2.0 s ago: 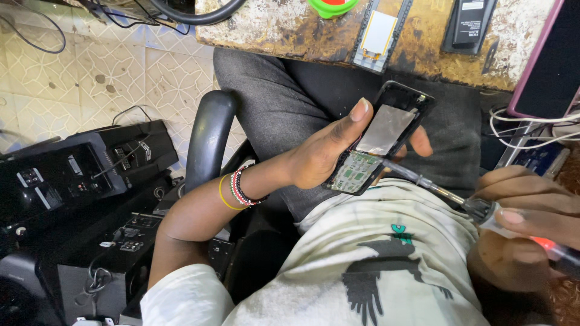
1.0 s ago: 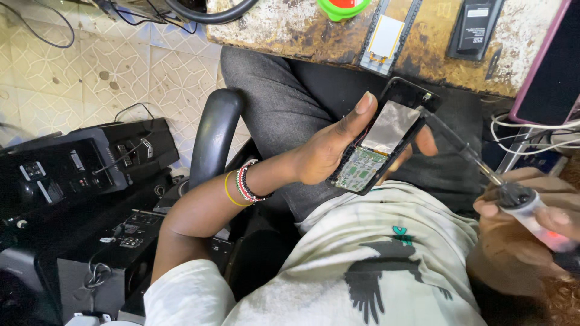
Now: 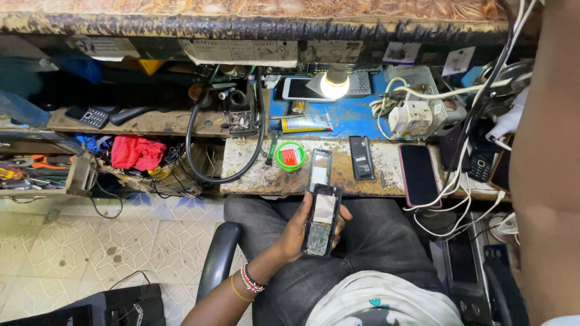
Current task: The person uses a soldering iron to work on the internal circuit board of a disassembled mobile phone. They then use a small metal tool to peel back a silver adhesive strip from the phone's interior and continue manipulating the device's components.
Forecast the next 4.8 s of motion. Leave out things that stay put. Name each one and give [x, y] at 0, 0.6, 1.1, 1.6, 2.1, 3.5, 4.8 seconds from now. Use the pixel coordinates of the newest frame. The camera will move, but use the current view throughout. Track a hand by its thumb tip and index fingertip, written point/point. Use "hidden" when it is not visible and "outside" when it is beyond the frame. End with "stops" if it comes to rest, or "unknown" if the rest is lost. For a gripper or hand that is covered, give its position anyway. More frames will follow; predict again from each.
disassembled black mobile phone: [322, 220] [318, 214] [332, 198] [339, 198] [341, 197] [344, 213] [340, 210]
left hand: [306, 194]/[348, 214] [300, 188]/[340, 205] [331, 204]/[336, 202] [345, 216]/[342, 214] [347, 216]/[346, 215] [343, 223]/[344, 208] [345, 219]/[349, 202]

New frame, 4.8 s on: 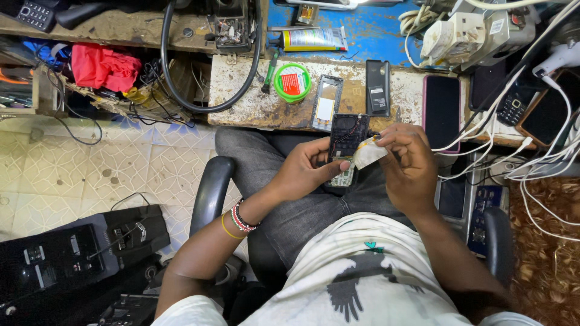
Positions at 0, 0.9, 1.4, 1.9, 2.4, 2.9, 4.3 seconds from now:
left hand: [351, 161]/[357, 142] [350, 164]/[354, 155] [342, 157]/[349, 151] [347, 158]/[349, 153] [353, 157]/[342, 160] [357, 162]/[356, 147] [332, 151]/[350, 138]
right hand: [381, 145]/[384, 143] [378, 144]/[380, 142] [381, 146]/[378, 142] [386, 145]/[375, 138] [366, 154]/[370, 139] [369, 150]/[369, 142] [375, 147]/[373, 141]

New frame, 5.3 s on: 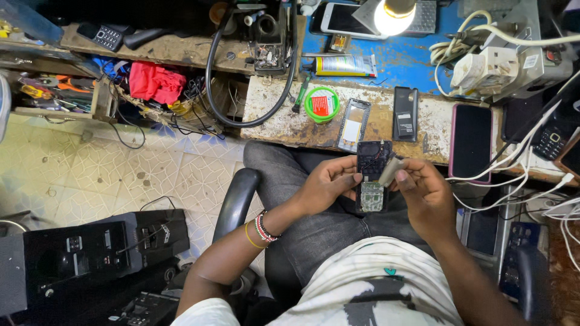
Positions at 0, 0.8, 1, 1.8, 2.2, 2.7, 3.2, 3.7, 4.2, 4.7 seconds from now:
disassembled black mobile phone: [372, 177] [374, 176] [376, 175] [376, 174] [376, 175] [379, 190] [378, 186] [379, 185] [380, 184] [375, 181]
left hand: [362, 175]/[376, 160] [363, 178]/[375, 160] [366, 182]/[378, 160] [362, 181]/[375, 161] [363, 180]/[376, 162] [369, 190]/[380, 180] [370, 190]/[379, 171] stops
right hand: [401, 173]/[396, 167] [403, 173]/[396, 168] [403, 172]/[398, 168] [409, 172]/[403, 168] [400, 176]/[396, 168] [398, 177]/[396, 169] [399, 176]/[409, 161] [395, 170]/[401, 166] [398, 170]/[402, 168] [398, 175]/[411, 161]

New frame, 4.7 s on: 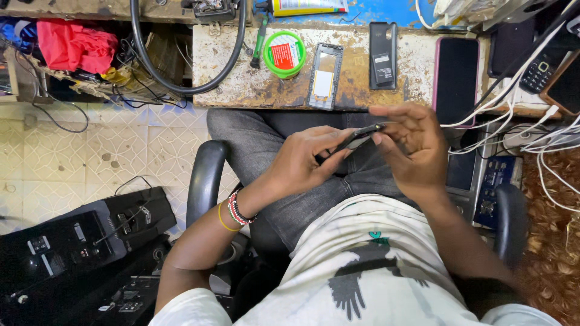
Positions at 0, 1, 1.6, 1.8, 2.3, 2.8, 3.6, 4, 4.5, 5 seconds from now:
disassembled black mobile phone: [350, 143] [348, 107] [340, 115] [331, 118] [309, 126] [310, 127] [337, 112] [340, 110] [328, 121] [329, 124]
left hand: [350, 152]/[356, 128] [342, 138]/[346, 125] [341, 135]/[346, 134] [329, 128]/[334, 95] [276, 101]/[348, 104] [282, 104]/[347, 110] [348, 138]/[347, 121] [348, 142]/[347, 128] [334, 136]/[343, 113] [332, 145]/[342, 124]
right hand: [375, 133]/[389, 116] [358, 142]/[353, 138] [357, 145]/[350, 143] [339, 151]/[346, 134] [336, 164]/[333, 153] [332, 163]/[325, 152] [356, 145]/[347, 136] [358, 141]/[349, 138] [341, 152]/[336, 148] [335, 160]/[329, 153]

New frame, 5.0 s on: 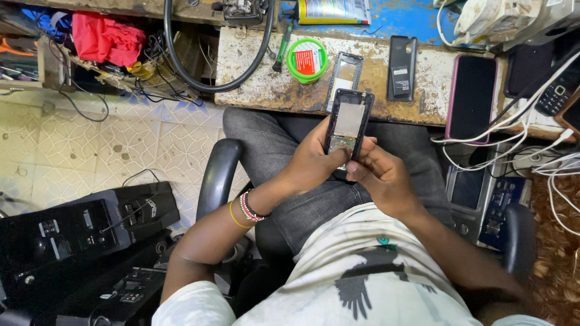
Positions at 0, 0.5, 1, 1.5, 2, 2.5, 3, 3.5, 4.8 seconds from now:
disassembled black mobile phone: [347, 129] [348, 129] [353, 127] [353, 129] [353, 129] [354, 130] [354, 130] [352, 127] [361, 138]
left hand: [349, 150]/[360, 130] [350, 153]/[361, 128] [336, 146]/[364, 112] [332, 140]/[364, 112] [333, 139]/[365, 113] [333, 139]/[366, 112] [334, 141]/[365, 114] [356, 143]/[367, 113] [354, 157]/[366, 122]
right hand: [350, 165]/[344, 158] [351, 165]/[346, 159] [360, 156]/[350, 158] [371, 148]/[354, 158] [371, 150]/[355, 163] [369, 151]/[354, 162] [372, 151]/[358, 160] [373, 145]/[376, 151] [411, 163]/[390, 191]

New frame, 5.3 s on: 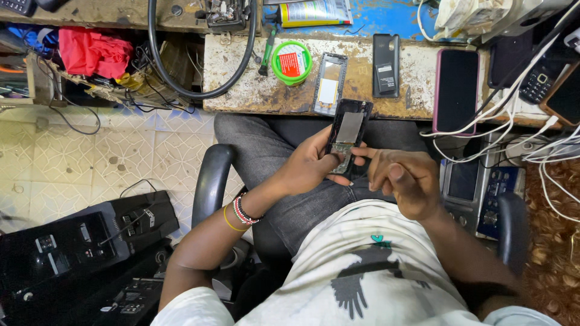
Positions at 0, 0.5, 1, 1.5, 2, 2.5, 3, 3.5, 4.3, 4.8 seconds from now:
disassembled black mobile phone: [347, 138] [349, 139] [348, 139] [343, 135] [340, 132] [341, 131] [339, 128] [335, 128] stops
right hand: [393, 166]/[374, 191] [377, 175]/[369, 194] [388, 175]/[368, 202] [397, 155]/[379, 180] [352, 164]/[351, 152] [351, 164]/[349, 148] [357, 156]/[355, 144] [360, 154]/[354, 142] [354, 157]/[347, 133] [352, 159]/[343, 137]

